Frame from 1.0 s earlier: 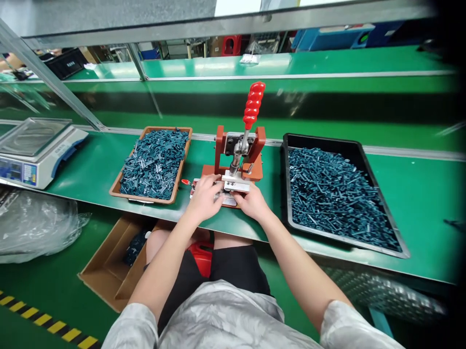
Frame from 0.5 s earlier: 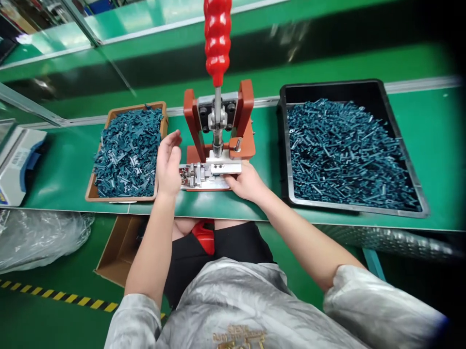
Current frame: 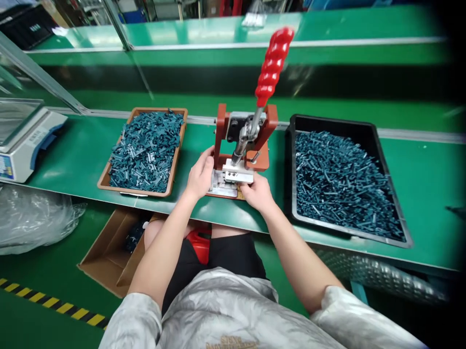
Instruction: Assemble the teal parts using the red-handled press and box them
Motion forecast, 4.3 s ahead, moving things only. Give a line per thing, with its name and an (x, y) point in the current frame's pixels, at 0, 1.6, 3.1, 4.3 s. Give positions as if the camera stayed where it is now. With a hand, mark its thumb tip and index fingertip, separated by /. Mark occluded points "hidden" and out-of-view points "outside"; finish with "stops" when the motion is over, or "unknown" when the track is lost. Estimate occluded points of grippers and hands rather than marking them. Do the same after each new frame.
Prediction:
left hand: (210, 156)/(216, 146) (266, 161)/(310, 131) (193, 192)/(183, 182) (139, 192)/(140, 184)
right hand: (241, 180)/(239, 181) (238, 182)/(232, 180) (243, 192)/(239, 193) (299, 190)/(300, 190)

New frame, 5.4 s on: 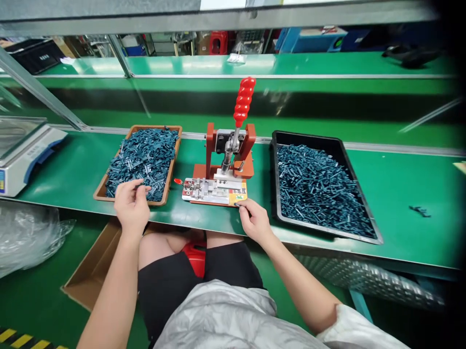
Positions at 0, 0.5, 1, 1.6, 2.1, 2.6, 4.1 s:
slim teal plastic piece: (237, 205) (242, 198) (241, 198) (231, 192) hidden hidden hidden
right hand: (241, 206)/(235, 208) (245, 201)/(239, 200) (246, 198)/(243, 197) (232, 191)/(231, 189) (225, 189)/(222, 184) (225, 190)/(222, 184) (230, 191)/(227, 191)

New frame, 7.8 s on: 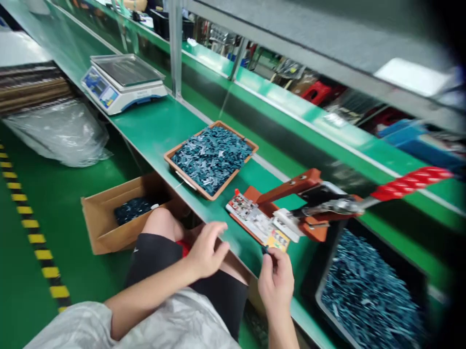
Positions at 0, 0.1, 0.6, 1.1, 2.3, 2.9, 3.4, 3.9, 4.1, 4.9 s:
teal plastic clip piece: (266, 249) (227, 255) (160, 218) hidden hidden hidden hidden hidden hidden hidden
teal plastic clip piece: hidden hidden hidden hidden (212, 177) (213, 177) (219, 173) (266, 206) hidden hidden
slim teal plastic piece: hidden hidden hidden hidden (352, 281) (268, 246) (278, 242) (288, 241) (289, 241) hidden
left hand: (227, 241)/(228, 223) (221, 262)/(225, 246) (164, 215)/(165, 216) (188, 194)/(190, 190) (216, 180)/(214, 179) (218, 178)/(215, 175) (225, 178)/(223, 173) (261, 213)/(260, 216) (261, 214)/(260, 217) (259, 223)/(264, 219)
right hand: (262, 252)/(259, 248) (234, 262)/(231, 256) (234, 266)/(227, 254) (320, 280)/(324, 285) (357, 283)/(356, 281) (271, 249)/(267, 244) (282, 246)/(278, 242) (291, 247)/(285, 243) (293, 246)/(288, 242) (267, 222)/(270, 215)

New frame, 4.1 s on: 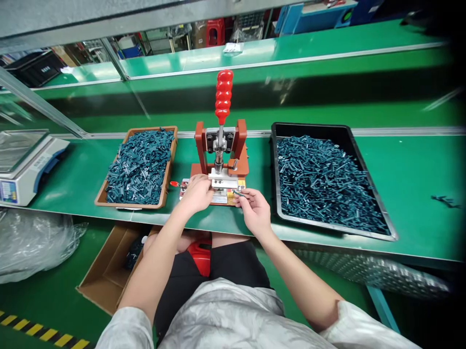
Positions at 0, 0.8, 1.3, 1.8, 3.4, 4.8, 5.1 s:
teal plastic clip piece: hidden hidden hidden hidden hidden (224, 204) (193, 243)
left hand: (211, 187)/(214, 189) (215, 195)/(218, 187) (209, 194)/(215, 188) (207, 166)/(201, 153) (241, 121)/(264, 108) (191, 229)/(187, 216) (183, 241)/(193, 239)
right hand: (241, 196)/(240, 193) (220, 188)/(220, 181) (222, 190)/(219, 185) (223, 191)/(220, 187) unknown

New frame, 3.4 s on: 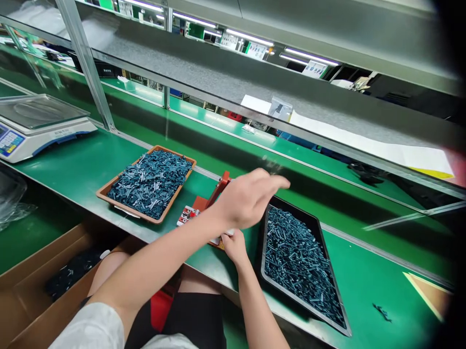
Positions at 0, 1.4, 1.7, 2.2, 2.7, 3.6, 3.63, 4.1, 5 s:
teal plastic clip piece: hidden (219, 241) (178, 270) hidden hidden hidden hidden hidden hidden
teal plastic clip piece: hidden hidden hidden hidden (153, 198) (197, 222) (200, 222) (212, 215) (214, 224)
slim teal plastic piece: hidden hidden hidden hidden (277, 245) (232, 238) (233, 238) (230, 241) hidden
left hand: (275, 187)/(288, 186) (182, 254)/(180, 239) (170, 263)/(176, 266) (120, 218)/(121, 211) (152, 200)/(154, 195) (194, 223)/(194, 223) (196, 224)/(197, 224) (210, 218)/(212, 218) (211, 229)/(214, 226)

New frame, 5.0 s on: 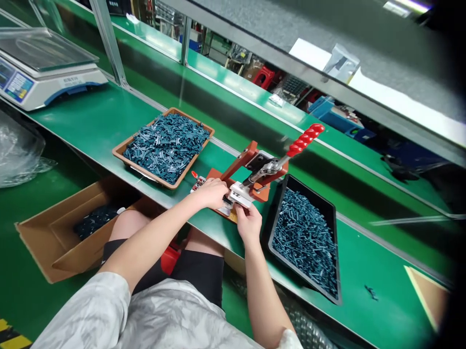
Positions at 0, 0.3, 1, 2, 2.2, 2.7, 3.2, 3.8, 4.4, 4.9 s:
red ribbed press handle: (305, 140) (305, 140) (305, 140) (305, 140) (305, 140) (306, 140) (295, 170) (302, 142) stops
small red clamp lever: (194, 174) (194, 174) (194, 174) hidden hidden hidden hidden (213, 184) (196, 177) (198, 178)
teal plastic clip piece: (227, 198) hidden hidden hidden hidden hidden hidden hidden hidden (185, 240)
left hand: (223, 202)/(226, 200) (222, 201)/(226, 200) (223, 202)/(226, 199) (233, 173)/(234, 162) (229, 171)/(229, 165) (325, 148)/(321, 121) (319, 164)/(324, 160) (220, 185)/(221, 182) (203, 173)/(203, 171) (185, 233)/(192, 233)

